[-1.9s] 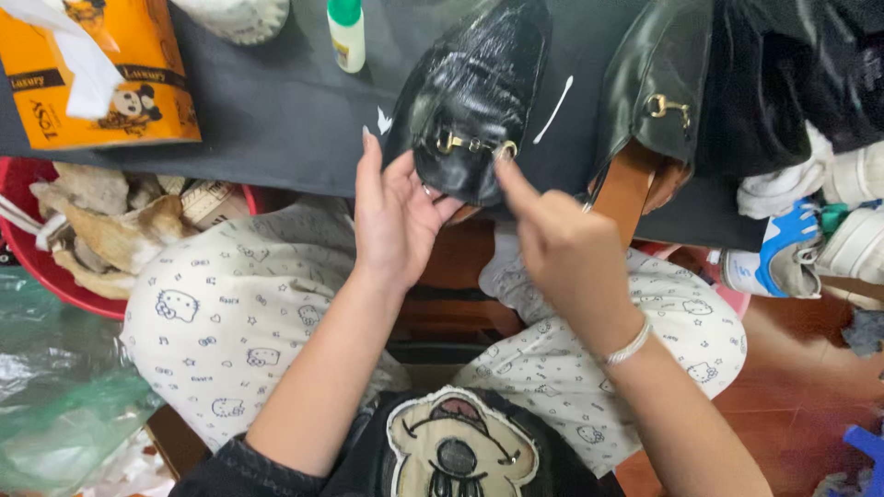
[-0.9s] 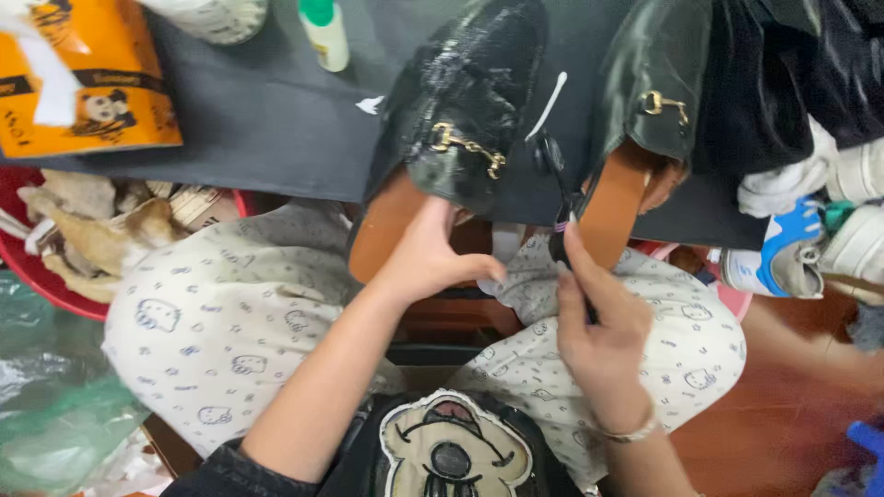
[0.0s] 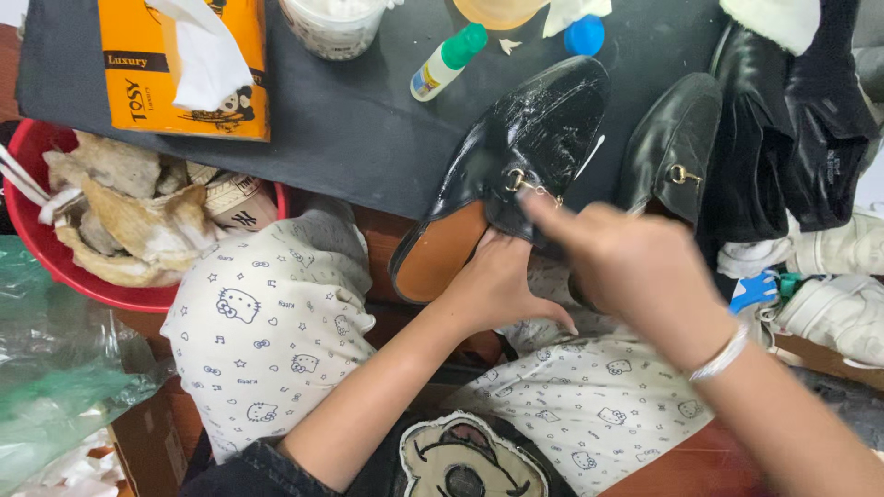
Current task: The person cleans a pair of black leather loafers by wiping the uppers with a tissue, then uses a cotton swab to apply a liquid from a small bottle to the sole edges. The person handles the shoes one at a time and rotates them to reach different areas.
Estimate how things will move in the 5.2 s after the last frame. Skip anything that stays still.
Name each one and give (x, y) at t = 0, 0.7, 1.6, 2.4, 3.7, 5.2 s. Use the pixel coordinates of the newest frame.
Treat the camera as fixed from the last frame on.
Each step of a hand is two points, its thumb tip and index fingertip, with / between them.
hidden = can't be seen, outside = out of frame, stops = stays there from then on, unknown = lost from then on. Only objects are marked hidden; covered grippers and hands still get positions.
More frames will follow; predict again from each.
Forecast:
black leather loafer with gold buckle: (504, 173) (507, 166) (509, 169) (516, 187) (486, 186) (518, 165)
purple and black toothbrush: (552, 228) (546, 221) (549, 227) (621, 157) stops
white tissues: (204, 55) (204, 55) (204, 55) (204, 55) (531, 224) (669, 151)
left hand: (571, 331)/(540, 201) (568, 315)/(541, 208) (560, 310)/(539, 253) (430, 277)/(413, 258) outside (452, 156)/(510, 148)
right hand: (603, 249)/(547, 189) (575, 247)/(528, 189) (582, 256)/(537, 204) (599, 197)/(649, 143) (606, 234)/(556, 195) (653, 198)/(667, 161)

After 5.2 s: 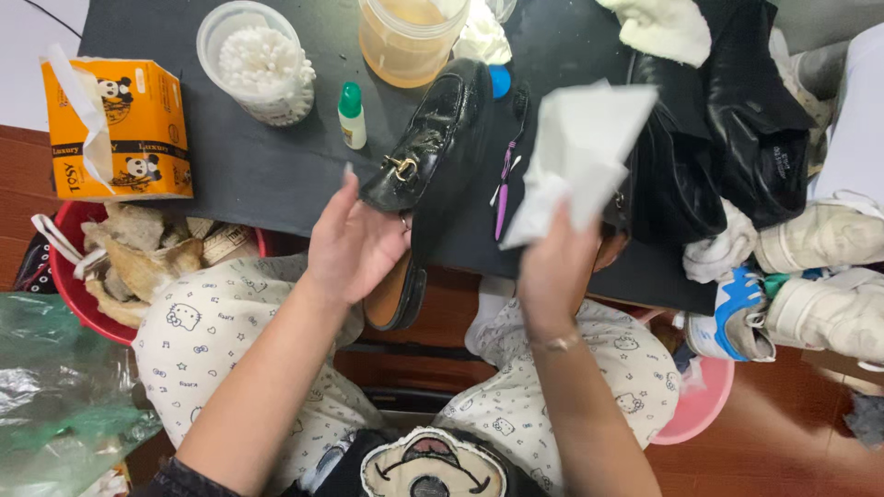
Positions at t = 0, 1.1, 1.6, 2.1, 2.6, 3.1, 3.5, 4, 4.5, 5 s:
black leather loafer with gold buckle: (421, 179) (450, 190) (435, 197) (471, 180) (429, 196) (412, 214) (419, 193) (434, 181) (457, 194) (455, 185)
white tissues: (580, 155) (566, 245) (496, 112) (462, 239) (577, 192) (459, 161) (508, 202) (566, 174) (469, 196) (526, 233)
left hand: (353, 176)/(416, 167) (319, 145)/(453, 168) (329, 128)/(446, 146) (373, 151)/(460, 175) (436, 239)/(436, 219) (361, 186)/(431, 179) (376, 188)/(424, 185) (416, 204)/(439, 196) (402, 167)/(462, 164) (401, 161)/(471, 177)
right hand: (562, 197)/(574, 163) (614, 270)/(590, 234) (489, 174)/(496, 128) (453, 291)/(444, 252) (586, 227)/(583, 209) (464, 222)/(450, 189) (565, 225)/(532, 195) (597, 217)/(579, 176) (450, 249)/(448, 205) (581, 247)/(546, 220)

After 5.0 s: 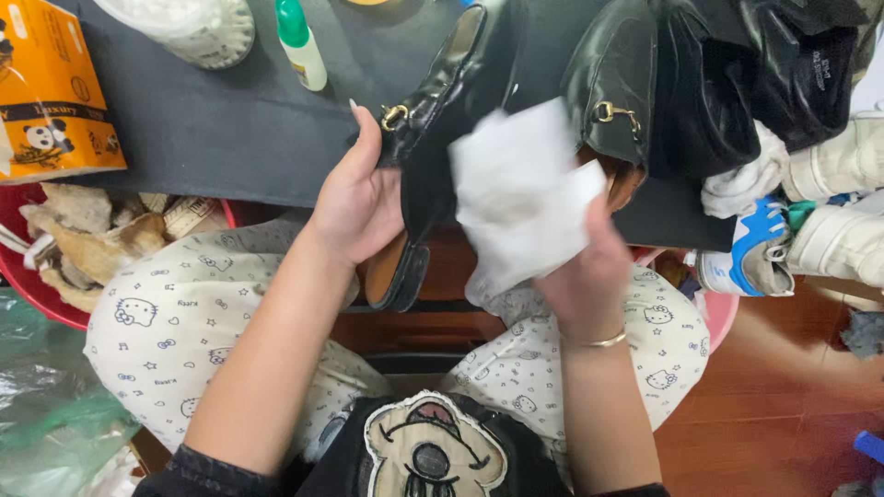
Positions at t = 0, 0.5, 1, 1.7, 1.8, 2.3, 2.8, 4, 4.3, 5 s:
black leather loafer with gold buckle: (431, 138) (437, 154) (416, 172) (422, 149) (425, 143) (423, 141) (407, 180) (400, 174) (391, 189) (377, 184)
white tissues: (522, 196) (591, 132) (481, 76) (487, 264) (523, 232) (548, 163) (467, 77) (579, 121) (464, 75) (465, 178)
left hand: (359, 112)/(450, 126) (365, 124)/(454, 132) (374, 125)/(451, 124) (333, 121)/(418, 120) (328, 112)/(418, 112) (329, 112)/(422, 114) (342, 111)/(427, 110) (442, 253)/(432, 220) (453, 243)/(447, 200) (432, 221)/(438, 194)
right hand: (590, 205)/(546, 173) (670, 156)/(637, 98) (471, 161)/(469, 107) (507, 258)/(510, 231) (580, 215)/(544, 205) (590, 182)/(556, 135) (458, 149)/(455, 97) (554, 165)/(543, 152) (453, 162)/(461, 103) (508, 151)/(498, 170)

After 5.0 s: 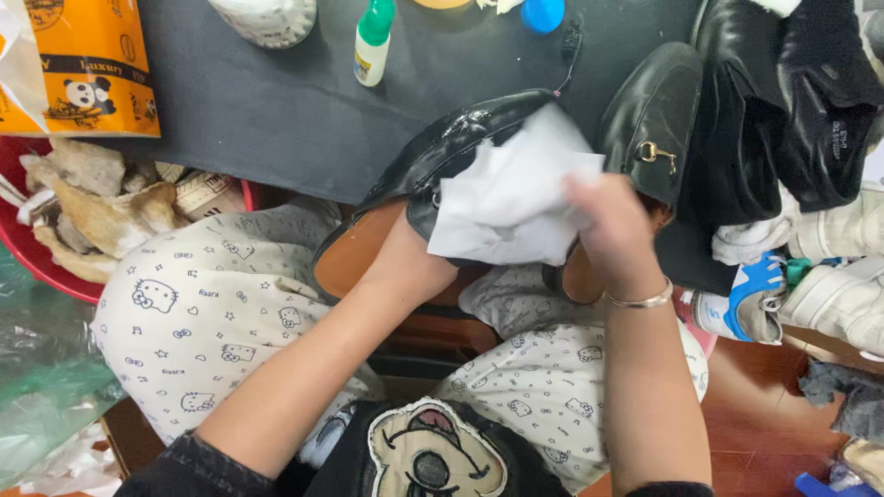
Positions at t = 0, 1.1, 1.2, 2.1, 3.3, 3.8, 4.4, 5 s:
black leather loafer with gold buckle: (428, 186) (436, 188) (432, 194) (436, 195) (442, 191) (436, 191) (432, 187) (446, 190)
white tissues: (514, 193) (485, 185) (488, 190) (566, 179) (521, 97) (491, 101) (503, 116) (494, 102)
right hand: (563, 174)/(547, 190) (529, 225)/(507, 201) (541, 221)/(522, 195) (567, 210)/(555, 167) (502, 136)/(488, 92) (509, 165)/(444, 126) (523, 176)/(467, 148) (524, 153)/(460, 108)

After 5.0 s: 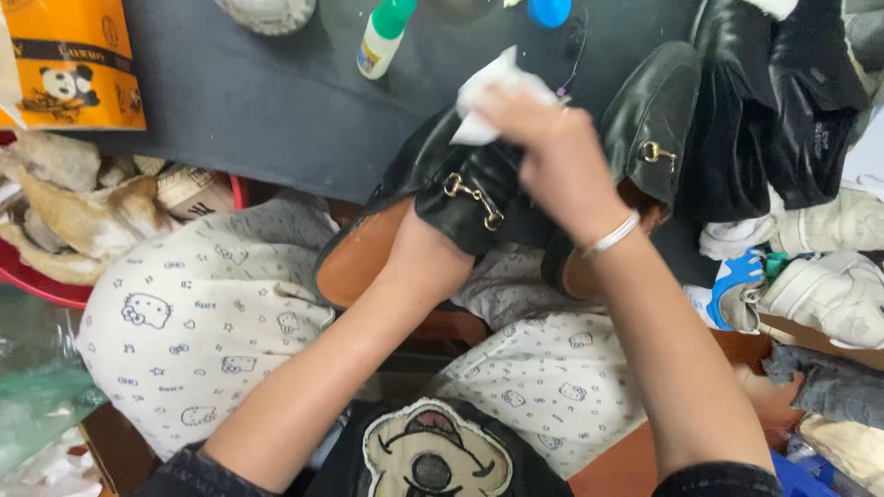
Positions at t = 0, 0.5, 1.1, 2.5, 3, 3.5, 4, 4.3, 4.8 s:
black leather loafer with gold buckle: (445, 186) (444, 186) (458, 188) (492, 242) (499, 252) (490, 209) (461, 184) (468, 186) (470, 176)
white tissues: (497, 97) (541, 149) (534, 183) (574, 196) (552, 203) (564, 125) (495, 167) (543, 183) (483, 254)
left hand: (478, 225)/(492, 211) (464, 238)/(482, 218) (363, 300)/(326, 222) (370, 288)/(400, 254) (385, 284)/(411, 265) (359, 264)/(390, 218) (343, 284)/(336, 205) (393, 288)/(342, 212) (394, 289)/(351, 218)
right hand: (526, 149)/(463, 103) (550, 197)/(538, 138) (538, 230)/(529, 179) (550, 255)/(523, 202) (549, 255)/(535, 207) (577, 158)/(564, 109) (525, 216)/(479, 175) (549, 232)/(539, 178) (484, 299)/(466, 262)

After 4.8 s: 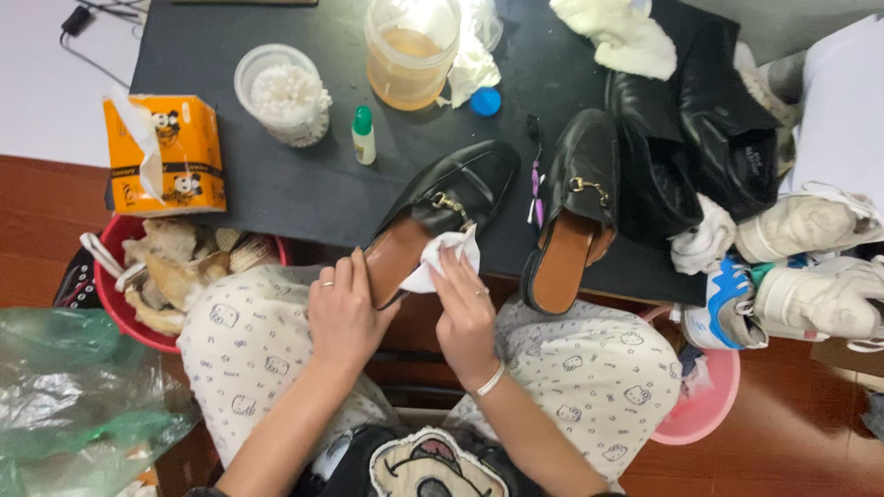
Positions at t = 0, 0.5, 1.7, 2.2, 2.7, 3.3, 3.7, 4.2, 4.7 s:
white tissues: (445, 258) (441, 236) (456, 253) (451, 220) (511, 222) (506, 234) (458, 155) (518, 156) (421, 188)
left hand: (396, 305)/(357, 250) (426, 318)/(381, 281) (424, 225)/(413, 171) (408, 252)/(387, 175) (409, 242)/(390, 167) (412, 230)/(386, 161) (406, 231)/(374, 160) stops
right hand: (454, 295)/(431, 263) (436, 267)/(430, 234) (465, 289)/(444, 256) (442, 246)/(436, 211) (519, 259)/(501, 236) (511, 270)/(488, 235) (457, 191)/(434, 159) (532, 166)/(531, 131) (457, 208)/(423, 195)

